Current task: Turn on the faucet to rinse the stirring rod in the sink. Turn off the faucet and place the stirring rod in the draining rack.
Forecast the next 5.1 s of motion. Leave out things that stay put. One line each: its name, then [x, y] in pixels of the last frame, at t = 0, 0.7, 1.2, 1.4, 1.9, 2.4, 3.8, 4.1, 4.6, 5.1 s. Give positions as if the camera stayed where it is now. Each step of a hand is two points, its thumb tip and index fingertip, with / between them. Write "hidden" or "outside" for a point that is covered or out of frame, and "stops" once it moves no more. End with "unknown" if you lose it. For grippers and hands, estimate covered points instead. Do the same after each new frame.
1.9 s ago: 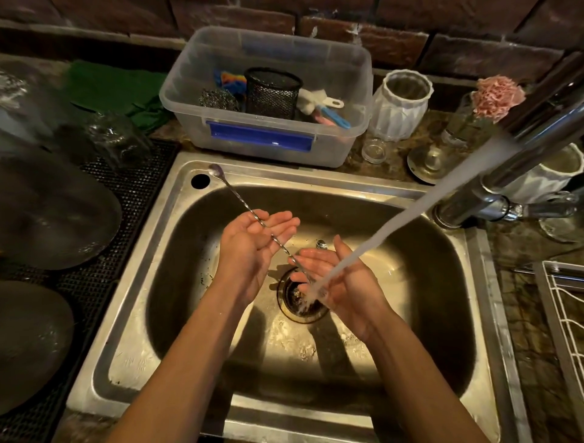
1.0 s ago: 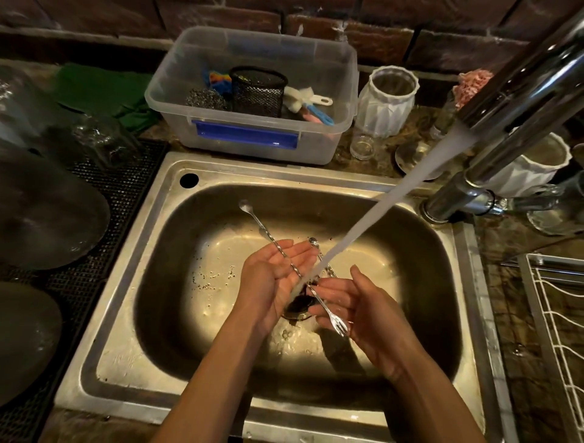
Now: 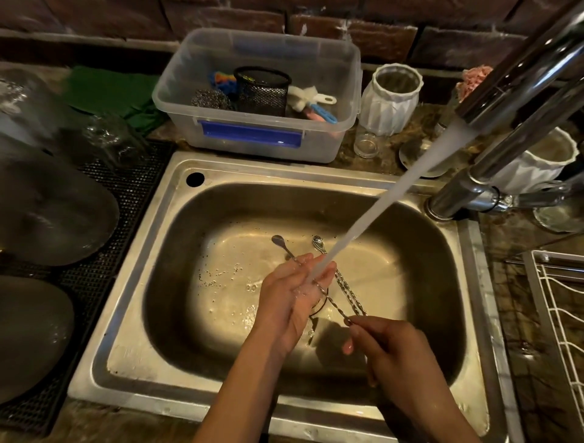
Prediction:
twisted metal stirring rod: [328, 300] [329, 313] [306, 295] [303, 292] [335, 278] [347, 294] stops
left hand: [315, 268]/[321, 259] [310, 279]/[317, 273] [300, 271]/[302, 268] [298, 269]/[305, 263] [293, 297]/[298, 281] [293, 302]/[297, 294] [304, 392]/[291, 338] [298, 388]/[282, 336] [296, 388]/[285, 340] [291, 390]/[285, 343]
right hand: [352, 325]/[345, 341] [342, 343]/[339, 327] [316, 318]/[316, 315] [309, 309]/[305, 310] [336, 286]/[334, 292] [354, 289]/[354, 293] [484, 276]/[486, 260] [480, 218]/[496, 213] [520, 193]/[503, 206] [516, 198]/[517, 195]

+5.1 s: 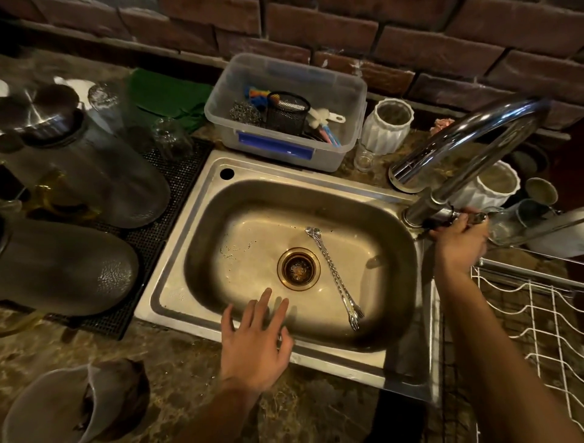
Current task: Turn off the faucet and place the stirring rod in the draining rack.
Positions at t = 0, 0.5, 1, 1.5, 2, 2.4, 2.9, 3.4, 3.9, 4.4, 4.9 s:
twisted metal stirring rod: [335, 278] [335, 278] [335, 278] [334, 274] [334, 275] [333, 276] [318, 287] [295, 294] [298, 293] [559, 399] outside
left hand: [285, 331]/[283, 302] [284, 334]/[281, 313] [302, 307]/[312, 289] [314, 279]/[314, 284] [322, 266]/[325, 271] [325, 264]/[329, 268] [306, 259]/[312, 257] [287, 243]/[289, 240] [295, 204]/[300, 204] [501, 218]/[501, 207] outside
right hand: [465, 216]/[470, 214] [397, 271]/[391, 261] [349, 278]/[344, 277] [343, 281]/[342, 285] [338, 278]/[339, 284] [334, 286]/[331, 290] [323, 302]/[323, 309] [296, 320]/[296, 315] [285, 292]/[293, 287] [542, 379]/[557, 361] outside

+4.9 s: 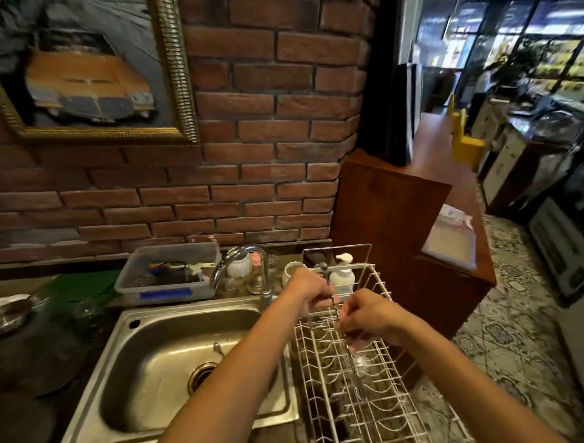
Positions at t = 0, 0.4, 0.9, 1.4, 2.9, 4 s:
twisted metal stirring rod: [340, 322] [365, 345] [367, 363] [361, 362] [354, 338] [354, 338]
twisted metal stirring rod: [220, 351] [220, 351] [220, 351] [220, 351] [220, 351] [225, 368]
left hand: [333, 295]/[333, 289] [356, 314]/[358, 307] [354, 325]/[346, 315] [352, 328]/[344, 318] [215, 332]/[221, 331] [221, 389]/[225, 391]
right hand: [338, 330]/[342, 324] [365, 347]/[369, 341] [362, 362]/[367, 355] [361, 362]/[362, 355] [253, 310]/[254, 318] [239, 385]/[242, 382]

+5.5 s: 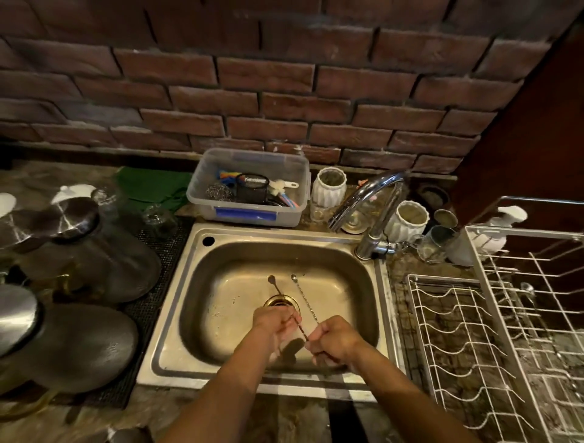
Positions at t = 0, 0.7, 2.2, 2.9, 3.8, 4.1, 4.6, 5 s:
twisted metal stirring rod: [299, 326] [300, 314] outside outside [582, 359] stops
left hand: [293, 316]/[299, 317] [278, 266]/[283, 264] outside [570, 329]/[563, 315] outside/[582, 299] [488, 251]/[498, 260] [313, 303]/[314, 297] [295, 322]/[291, 314]
right hand: [308, 349]/[312, 344] [319, 363]/[320, 360] outside outside outside outside [363, 343]/[363, 347] [339, 323]/[338, 331]

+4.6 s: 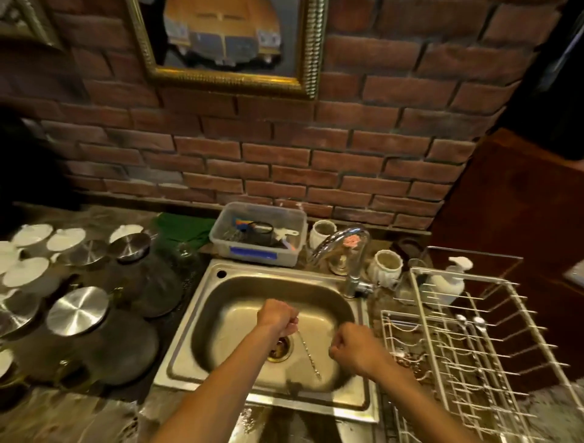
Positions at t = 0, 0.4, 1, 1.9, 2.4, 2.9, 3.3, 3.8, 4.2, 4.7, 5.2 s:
twisted metal stirring rod: [307, 351] [307, 351] [304, 341] [299, 343] [292, 341] [281, 334] [296, 312] [379, 318] [479, 352] [517, 378] [503, 408]
left hand: [297, 320]/[299, 316] [286, 343]/[284, 338] [286, 351]/[291, 350] [296, 337]/[301, 345] [289, 339]/[290, 336] [269, 314]/[272, 313] [286, 278]/[289, 280] [365, 281]/[369, 284] [455, 303]/[455, 306] [503, 332]/[489, 323] [481, 334]/[477, 324]
right hand: [331, 351]/[332, 355] [323, 348]/[321, 353] [310, 353]/[312, 354] [296, 353]/[305, 358] [294, 355]/[296, 351] [285, 353]/[287, 350] [296, 326]/[299, 320] [377, 321]/[381, 319] [480, 353]/[487, 359] [518, 381]/[523, 385] [505, 388]/[503, 380]

